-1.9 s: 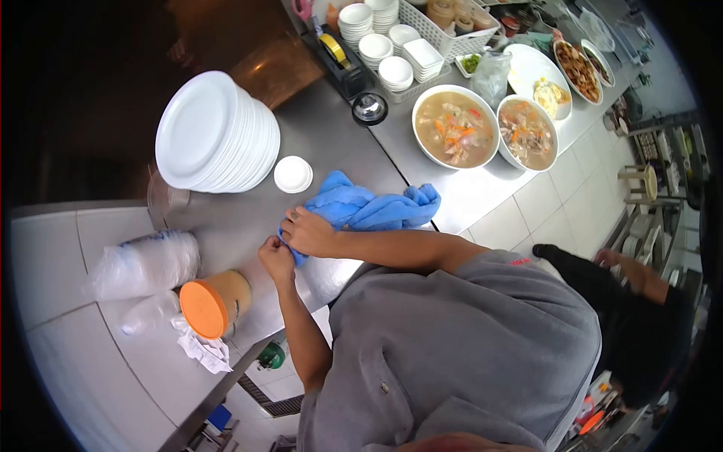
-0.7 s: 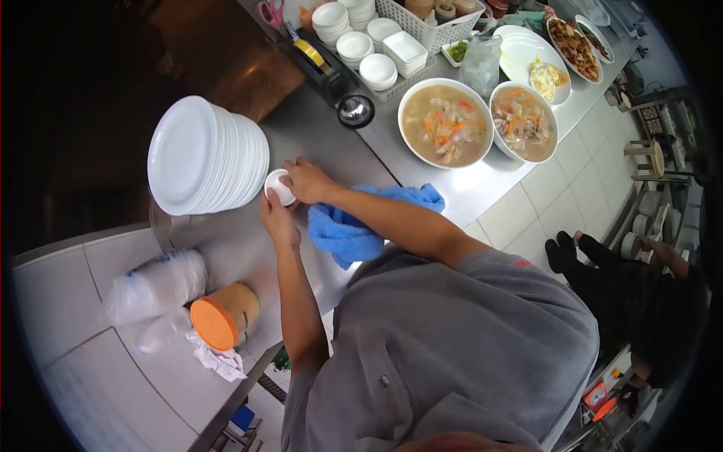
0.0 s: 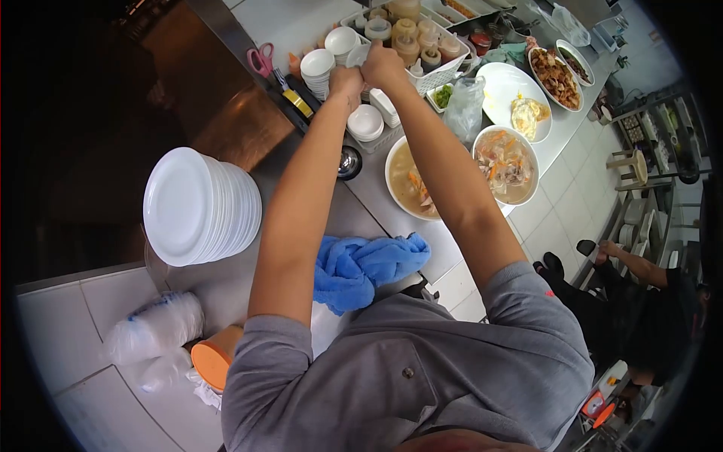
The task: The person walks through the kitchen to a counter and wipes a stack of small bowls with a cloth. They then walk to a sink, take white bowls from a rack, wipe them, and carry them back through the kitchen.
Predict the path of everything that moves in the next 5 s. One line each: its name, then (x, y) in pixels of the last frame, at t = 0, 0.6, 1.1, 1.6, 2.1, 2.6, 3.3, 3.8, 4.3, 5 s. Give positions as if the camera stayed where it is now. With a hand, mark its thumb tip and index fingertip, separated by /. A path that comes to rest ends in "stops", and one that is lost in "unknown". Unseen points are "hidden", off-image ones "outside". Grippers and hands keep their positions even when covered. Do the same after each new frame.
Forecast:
blue cloth: (359, 267) (359, 267) (325, 340) outside outside outside outside stops
left hand: (363, 63)/(366, 66) (276, 206)/(284, 195) (328, 378)/(300, 368) outside outside outside outside outside outside outside
right hand: (362, 67)/(378, 49) (329, 198)/(317, 164) (323, 355)/(313, 342) (373, 427)/(357, 423) outside outside outside outside outside outside

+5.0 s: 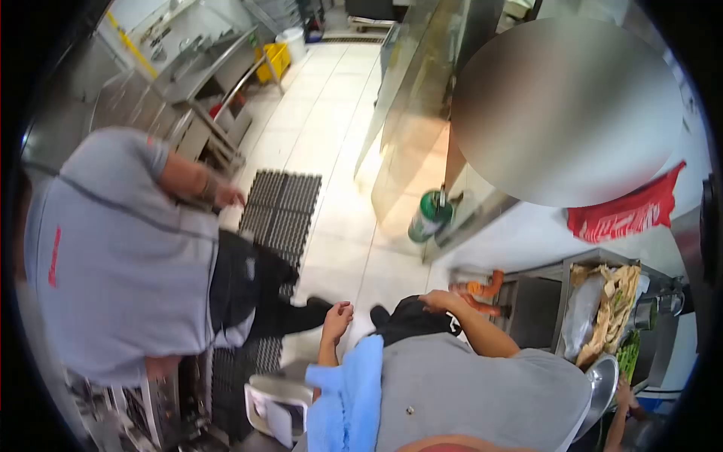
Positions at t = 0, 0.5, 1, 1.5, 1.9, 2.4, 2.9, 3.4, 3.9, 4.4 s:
left hand: (351, 305)/(351, 303) (311, 229)/(308, 228) (284, 149)/(283, 154) (297, 52)/(297, 55) (305, 56)/(304, 59) (321, 3)/(321, 5) outside outside stops
right hand: (425, 311)/(422, 304) (363, 177)/(361, 175) (367, 114)/(370, 116) (363, 80)/(368, 84) (357, 26)/(360, 28) (370, 19)/(373, 21) outside outside outside outside

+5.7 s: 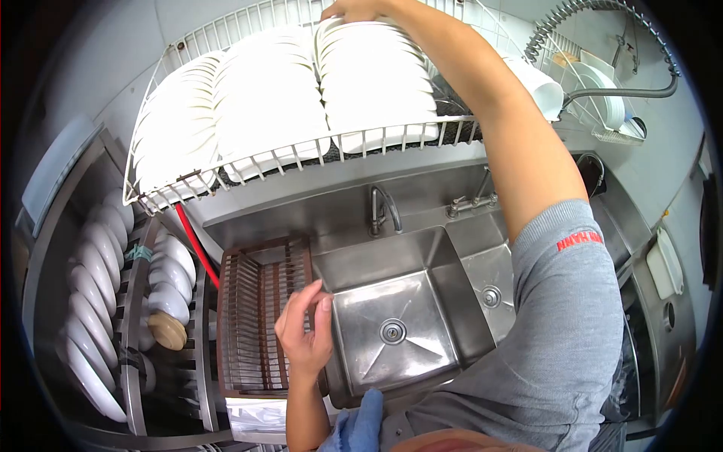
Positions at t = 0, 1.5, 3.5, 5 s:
stack of squarish white bowls: (371, 63) (402, 53) (472, 52) (417, 390)
left hand: (321, 299)/(315, 282) (360, 30)/(365, 33) (428, 8)/outside (358, 354)/(361, 339)
right hand: (335, 27)/(324, 20) (336, 17)/(357, 18) outside (408, 390)/(393, 378)

